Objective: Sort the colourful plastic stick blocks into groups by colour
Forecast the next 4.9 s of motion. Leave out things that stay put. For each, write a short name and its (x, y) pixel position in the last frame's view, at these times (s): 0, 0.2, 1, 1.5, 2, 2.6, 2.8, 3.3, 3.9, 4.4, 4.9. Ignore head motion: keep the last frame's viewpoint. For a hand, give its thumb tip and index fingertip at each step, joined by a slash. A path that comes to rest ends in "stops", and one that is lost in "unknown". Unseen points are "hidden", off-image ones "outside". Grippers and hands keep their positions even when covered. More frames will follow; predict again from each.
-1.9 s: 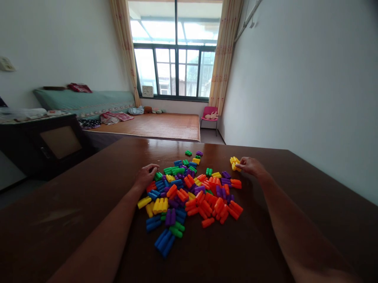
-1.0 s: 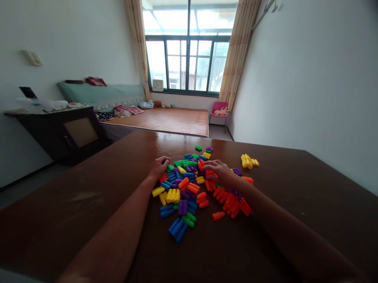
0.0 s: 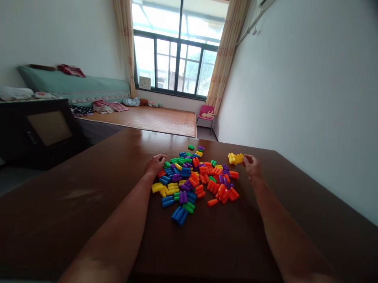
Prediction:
yellow triple stick block: (239, 158) (249, 166) (239, 161) (238, 162) (238, 162) (238, 162) (238, 162) hidden hidden hidden hidden
yellow stick block: (199, 154) (199, 154) (199, 154) (199, 154) (198, 154) (216, 148) (242, 149) (237, 158) stops
right hand: (243, 156)/(243, 156) (251, 165)/(253, 167) (244, 169)/(241, 165) (230, 160)/(227, 157) (200, 155)/(200, 153) (216, 152)/(216, 148) (241, 150)/(242, 149) (238, 157)/(240, 157) (244, 156)/(244, 158) (237, 166)/(243, 161) (237, 165)/(242, 161)

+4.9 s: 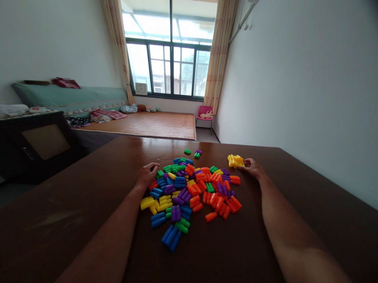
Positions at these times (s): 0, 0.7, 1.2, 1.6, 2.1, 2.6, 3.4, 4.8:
yellow stick block: hidden hidden (183, 175) (211, 158) (262, 166) (254, 165) (236, 170) hidden
right hand: (239, 167)/(244, 162) (186, 180)/(178, 177) (186, 180)/(179, 169) (210, 165)/(210, 155) (257, 165)/(261, 163) (253, 164)/(256, 161) (237, 173)/(238, 169) (241, 158)/(239, 153)

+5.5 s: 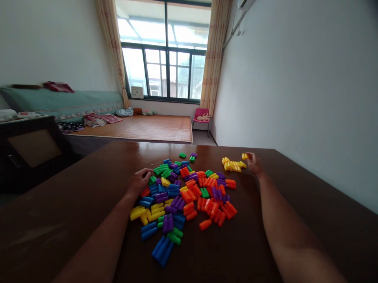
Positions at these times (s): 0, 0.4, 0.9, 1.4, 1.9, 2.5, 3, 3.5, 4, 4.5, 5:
yellow double stick block: (165, 182) (165, 182) (165, 182) (165, 182) (183, 170) (234, 161) (242, 163) stops
yellow triple stick block: (158, 211) (158, 211) (158, 211) (158, 211) (158, 211) (158, 211) (158, 211) (158, 211) (158, 211) (160, 203) (163, 200)

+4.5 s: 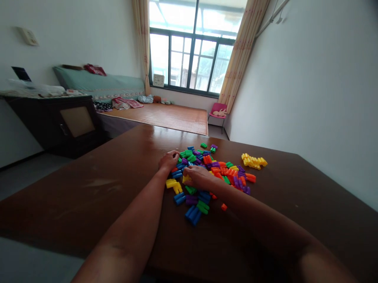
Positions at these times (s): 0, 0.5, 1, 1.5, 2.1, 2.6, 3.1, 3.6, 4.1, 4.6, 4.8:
yellow triple stick block: (187, 179) (190, 177) (184, 179) (188, 177) (257, 164) (254, 161) (254, 163) hidden hidden hidden hidden
pile of colourful stick blocks: (206, 178) (206, 178) (206, 178) (206, 178) (206, 178) (206, 178) (199, 180) (192, 176) (194, 169) (199, 166) (200, 162)
left hand: (178, 155)/(179, 155) (178, 154)/(178, 155) (178, 154)/(179, 154) (178, 155)/(179, 155) (177, 154)/(178, 155) (178, 154)/(178, 155) (179, 152)/(181, 154) (175, 149)/(177, 152) (180, 148)/(180, 152) (195, 196)/(200, 176) (200, 170)/(202, 165)
right hand: (186, 184)/(184, 176) (201, 174)/(194, 174) (189, 179)/(186, 175) (187, 179)/(190, 173) (260, 166)/(261, 164) (257, 162)/(255, 161) (221, 156)/(218, 160) (205, 213)/(198, 191) (208, 163)/(204, 156) (225, 167)/(215, 162) (229, 167)/(221, 165)

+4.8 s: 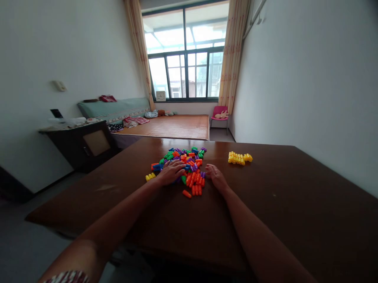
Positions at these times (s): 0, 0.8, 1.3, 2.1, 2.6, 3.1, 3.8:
orange stick block: hidden (207, 170) (234, 169) (232, 168) (227, 169) stops
orange stick block: hidden hidden hidden hidden (196, 179) (242, 170) (235, 170)
left hand: (183, 172)/(187, 167) (181, 169)/(184, 168) (181, 169)/(184, 168) (180, 169)/(184, 167) (177, 168)/(179, 168) (176, 167)/(179, 168) (185, 174)/(190, 172)
right hand: (209, 167)/(205, 166) (209, 172)/(210, 167) (235, 170)/(240, 165) (231, 167)/(236, 163) (197, 183)/(199, 176) (242, 170)/(245, 167) (200, 187)/(199, 180)

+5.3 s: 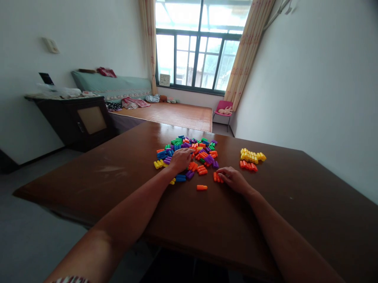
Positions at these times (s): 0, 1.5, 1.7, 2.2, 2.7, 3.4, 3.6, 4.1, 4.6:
orange double stick block: hidden (234, 171) (234, 173) (244, 164) (244, 164) (244, 164) (243, 163) (244, 163) (254, 168)
left hand: (191, 156)/(196, 155) (202, 168)/(208, 162) (198, 164)/(204, 160) (198, 164)/(202, 164) (197, 164)/(201, 165) (188, 148)/(192, 147) (185, 146)/(188, 144) (198, 148)/(199, 143) (209, 153)/(207, 150)
right hand: (220, 175)/(217, 174) (236, 170)/(239, 169) (235, 177)/(231, 169) (246, 162)/(248, 157) (247, 166)/(245, 158) (243, 161)/(242, 159) (243, 161)/(243, 158) (246, 159)/(245, 154) (224, 158)/(223, 152)

